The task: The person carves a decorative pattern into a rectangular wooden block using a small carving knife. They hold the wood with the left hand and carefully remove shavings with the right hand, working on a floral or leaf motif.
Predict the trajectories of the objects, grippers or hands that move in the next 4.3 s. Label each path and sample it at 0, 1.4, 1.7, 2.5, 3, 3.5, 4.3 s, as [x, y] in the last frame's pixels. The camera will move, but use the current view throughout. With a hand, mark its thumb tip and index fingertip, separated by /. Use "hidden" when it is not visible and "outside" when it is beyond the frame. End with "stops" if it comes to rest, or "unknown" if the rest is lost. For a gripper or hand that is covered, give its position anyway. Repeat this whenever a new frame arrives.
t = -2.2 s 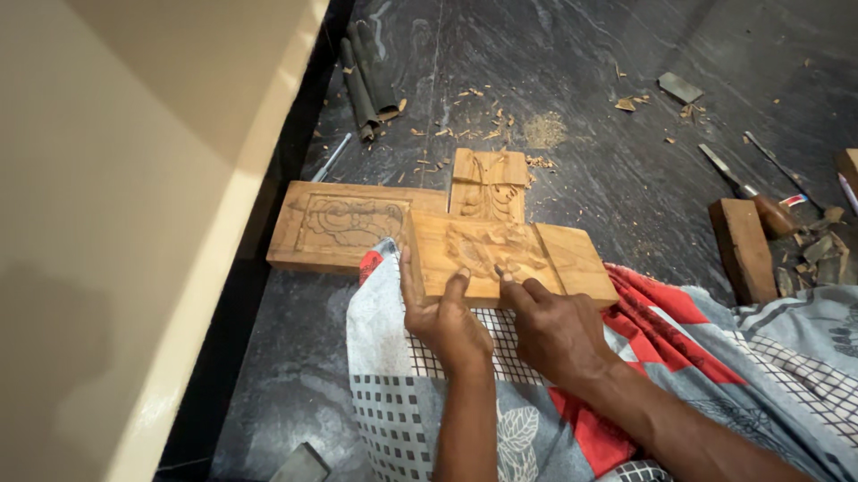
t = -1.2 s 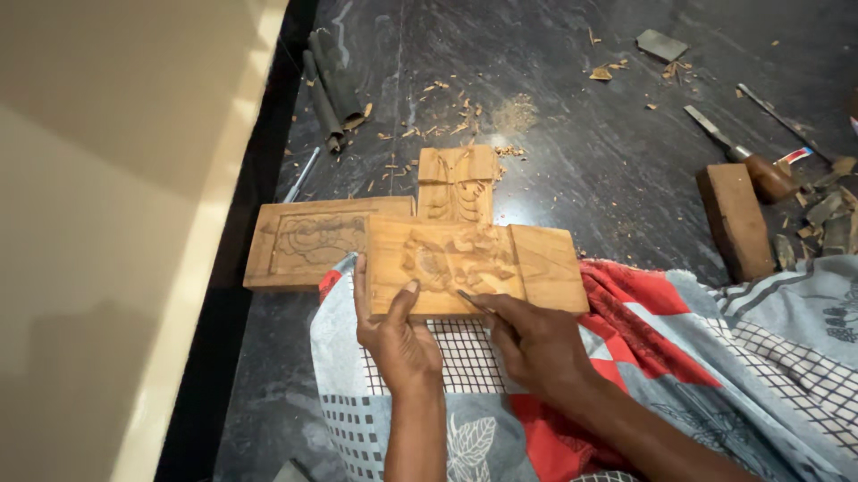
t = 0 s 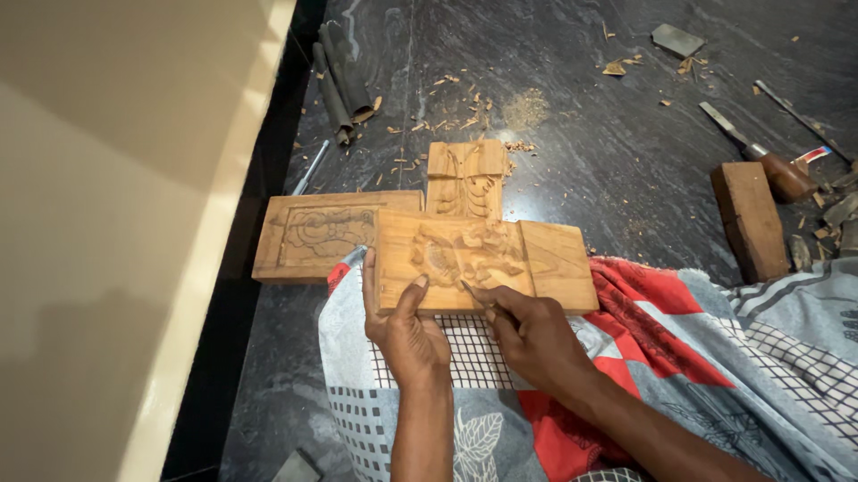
right hand: [493, 314]/[478, 295] [493, 312]/[477, 290] [506, 297]/[478, 291] [491, 311]/[477, 292] [491, 305]/[475, 292] [484, 307]/[474, 295] [496, 307]/[479, 292]

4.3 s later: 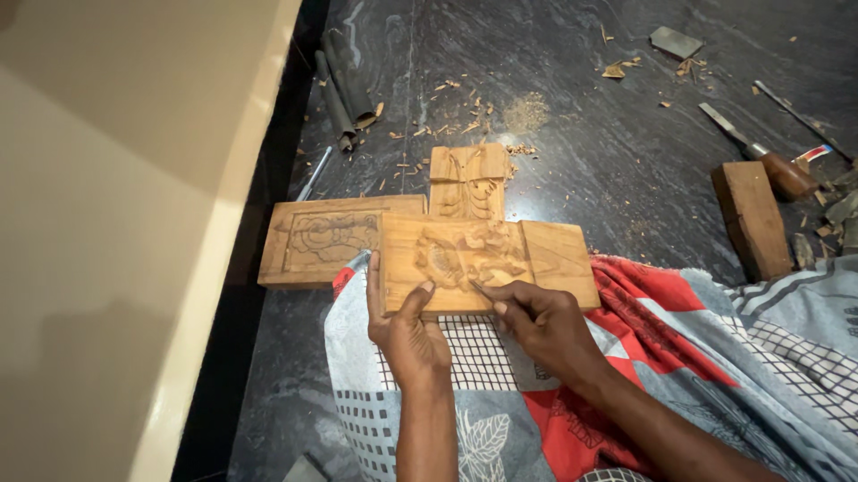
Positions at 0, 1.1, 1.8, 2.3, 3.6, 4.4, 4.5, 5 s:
right hand: [501, 308]/[483, 293] [486, 298]/[479, 290] [499, 306]/[480, 288] [492, 300]/[478, 294] [487, 303]/[473, 291] [510, 325]/[488, 294] [517, 314]/[496, 286] [509, 324]/[487, 300]

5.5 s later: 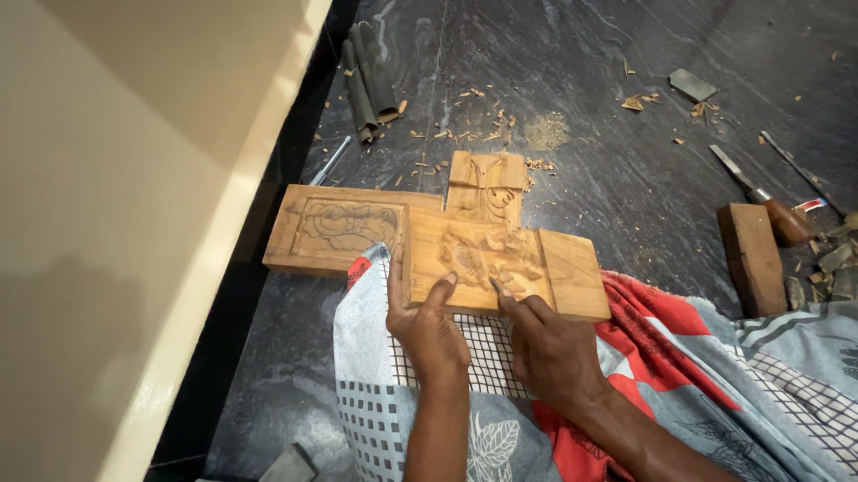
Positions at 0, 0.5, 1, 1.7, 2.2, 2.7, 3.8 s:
left hand: [453, 279]/[403, 245] [454, 280]/[405, 243] [449, 276]/[406, 241] [454, 283]/[403, 257] [456, 285]/[406, 263] [455, 283]/[405, 261] [461, 283]/[405, 253]
right hand: [521, 329]/[503, 297] [517, 307]/[504, 291] [529, 307]/[516, 288] [520, 340]/[507, 302] [524, 348]/[512, 308] [524, 347]/[508, 306] [515, 301]/[505, 288]

